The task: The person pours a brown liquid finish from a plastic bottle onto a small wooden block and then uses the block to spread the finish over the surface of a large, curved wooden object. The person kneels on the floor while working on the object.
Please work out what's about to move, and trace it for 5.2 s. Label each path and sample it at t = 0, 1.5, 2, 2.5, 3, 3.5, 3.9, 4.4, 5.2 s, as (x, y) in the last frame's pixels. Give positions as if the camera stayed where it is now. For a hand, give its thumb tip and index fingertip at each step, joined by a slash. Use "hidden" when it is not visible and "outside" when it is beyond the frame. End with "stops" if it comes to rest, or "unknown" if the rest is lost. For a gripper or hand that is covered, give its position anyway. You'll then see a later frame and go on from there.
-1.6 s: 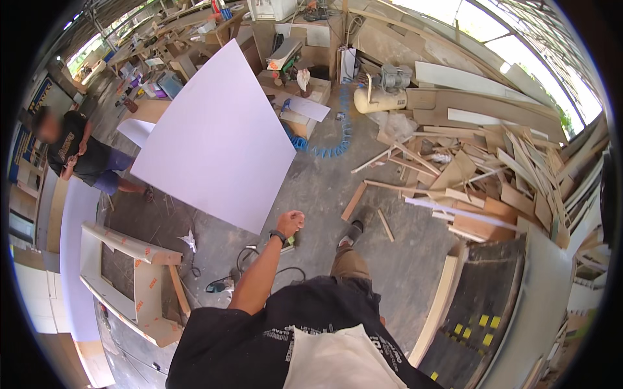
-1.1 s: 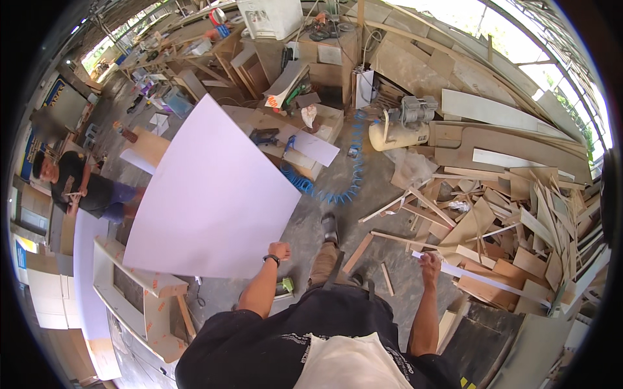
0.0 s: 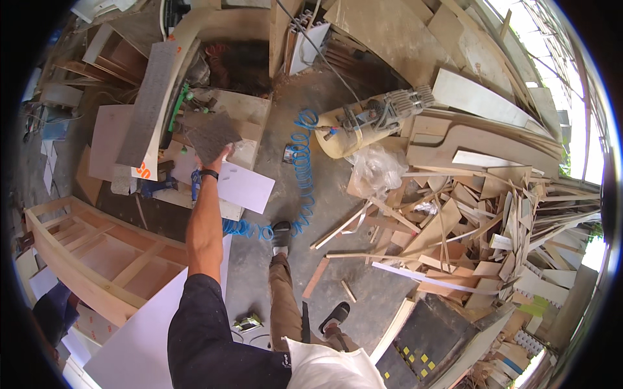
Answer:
small square wood-grain spreader block: (211, 134) hidden outside outside outside outside outside outside outside
left hand: (228, 149)/(214, 139) outside outside outside outside outside outside outside outside
right hand: (359, 348)/(355, 353) outside outside outside outside outside outside outside outside

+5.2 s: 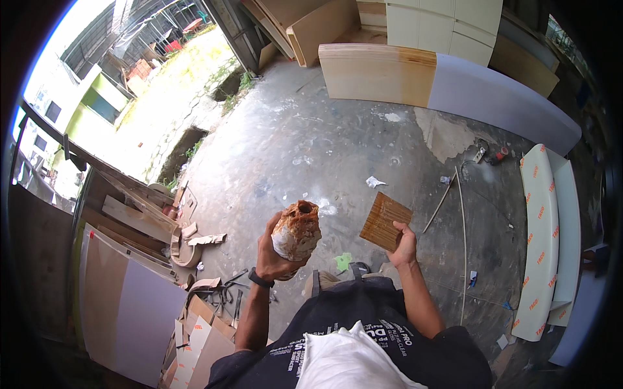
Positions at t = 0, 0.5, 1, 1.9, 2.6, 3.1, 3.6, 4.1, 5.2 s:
plastic bottle of brown finish with crusted white wrap: (296, 233) (283, 110) (310, 52) (341, 38) (359, 38) (360, 24) (359, 18) (360, 16) (358, 29)
small square wood-grain spreader block: (386, 222) (341, 117) (352, 75) (371, 50) (402, 78) (385, 37) (380, 33) (379, 33) (382, 38)
left hand: (310, 254)/(286, 211) (285, 126)/(280, 100) (305, 62)/(309, 45) (336, 42)/(345, 33) (352, 41)/(362, 35) (358, 28)/(370, 23) (356, 21)/(370, 18) (357, 19)/(371, 15) (354, 31)/(364, 27)
right hand: (396, 221)/(390, 214) (347, 115)/(344, 114) (358, 73)/(357, 75) (374, 48)/(374, 50) (402, 76)/(404, 80) (388, 36)/(386, 37) (383, 32)/(381, 34) (382, 32)/(381, 33) (385, 36)/(384, 39)

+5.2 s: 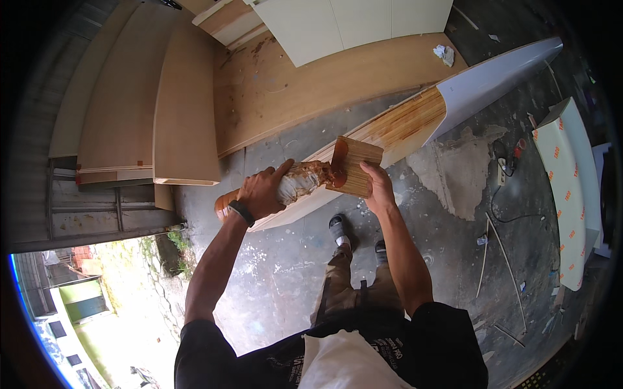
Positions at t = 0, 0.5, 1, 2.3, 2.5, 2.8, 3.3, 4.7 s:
plastic bottle of brown finish with crusted white wrap: (284, 187) (317, 185) (292, 202) (279, 218) (271, 216) (250, 212) (251, 199) (226, 236)
small square wood-grain spreader block: (354, 166) (368, 148) (340, 170) (317, 209) (310, 205) (322, 207) (338, 210) (337, 220)
left hand: (284, 205)/(291, 161) (322, 200)/(313, 164) (302, 207)/(283, 184) (283, 227)/(274, 205) (273, 225)/(266, 202) (255, 219)/(249, 193) (257, 204)/(255, 177) (231, 241)/(219, 220)
right hand: (364, 162)/(357, 157) (371, 153)/(367, 149) (341, 179)/(334, 169) (318, 211)/(316, 209) (311, 209)/(309, 207) (323, 211)/(322, 209) (340, 215)/(340, 215) (339, 223)/(338, 220)

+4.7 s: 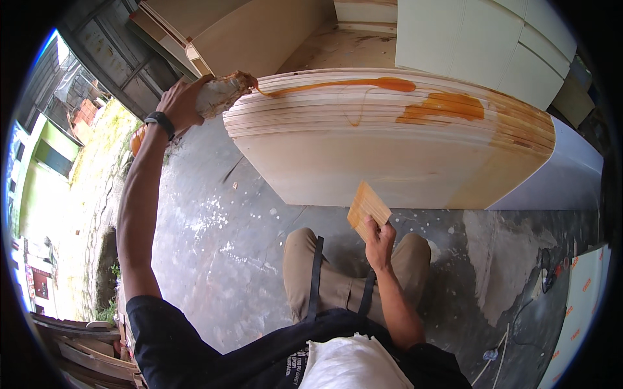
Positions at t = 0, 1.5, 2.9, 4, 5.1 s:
plastic bottle of brown finish with crusted white wrap: (200, 105) (244, 71) (251, 248) stops
small square wood-grain spreader block: (368, 211) (377, 61) (480, 138) (486, 99) (461, 93)
left hand: (199, 120)/(212, 76) (263, 72)/(260, 31) (258, 242)/(236, 239) (162, 224)/(158, 212) (241, 150)/(248, 145)
right hand: (369, 217)/(368, 214) (388, 74)/(383, 62) (497, 155)/(484, 132) (505, 117)/(490, 96) (484, 106)/(467, 89)

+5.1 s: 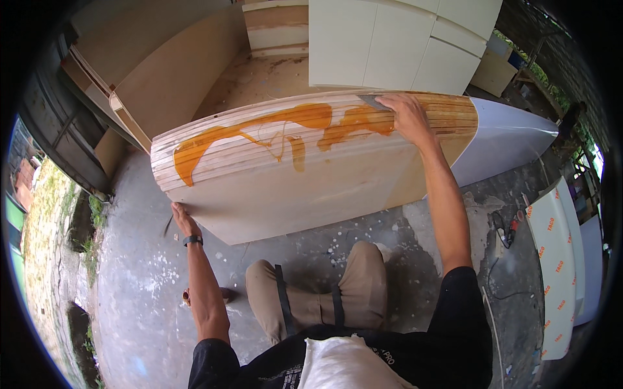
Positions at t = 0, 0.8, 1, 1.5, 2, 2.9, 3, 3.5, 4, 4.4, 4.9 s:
small square wood-grain spreader block: (376, 102) (372, 110) (424, 96) (419, 138) (379, 99) (368, 111) (365, 122) (334, 106) (337, 110) (358, 100) (349, 100)
right hand: (400, 109)/(382, 97) (401, 116)/(381, 108) (431, 104)/(412, 92) (432, 153)/(418, 133) (392, 108)/(371, 94) (393, 121)/(372, 110) (393, 127)/(372, 115) (361, 109)/(337, 99) (366, 118)/(344, 108) (378, 109)/(357, 97) (369, 105)/(350, 96)

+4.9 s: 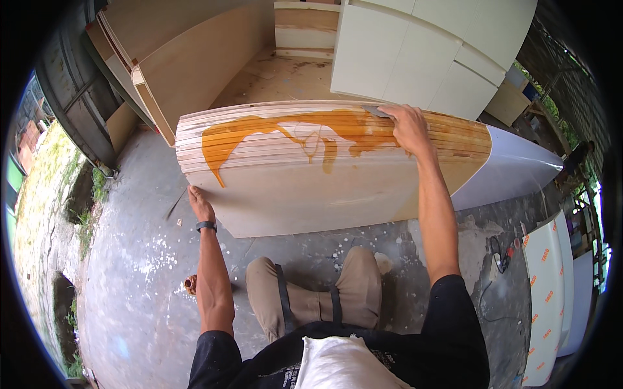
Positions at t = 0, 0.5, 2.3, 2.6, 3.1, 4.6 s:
small square wood-grain spreader block: (382, 113) (400, 117) (380, 166) (391, 185) (435, 135) (413, 184)
right hand: (400, 120)/(383, 109) (416, 126)/(401, 114) (383, 176)/(375, 159) (396, 194)/(388, 177) (447, 149)/(436, 130) (415, 195)/(412, 175)

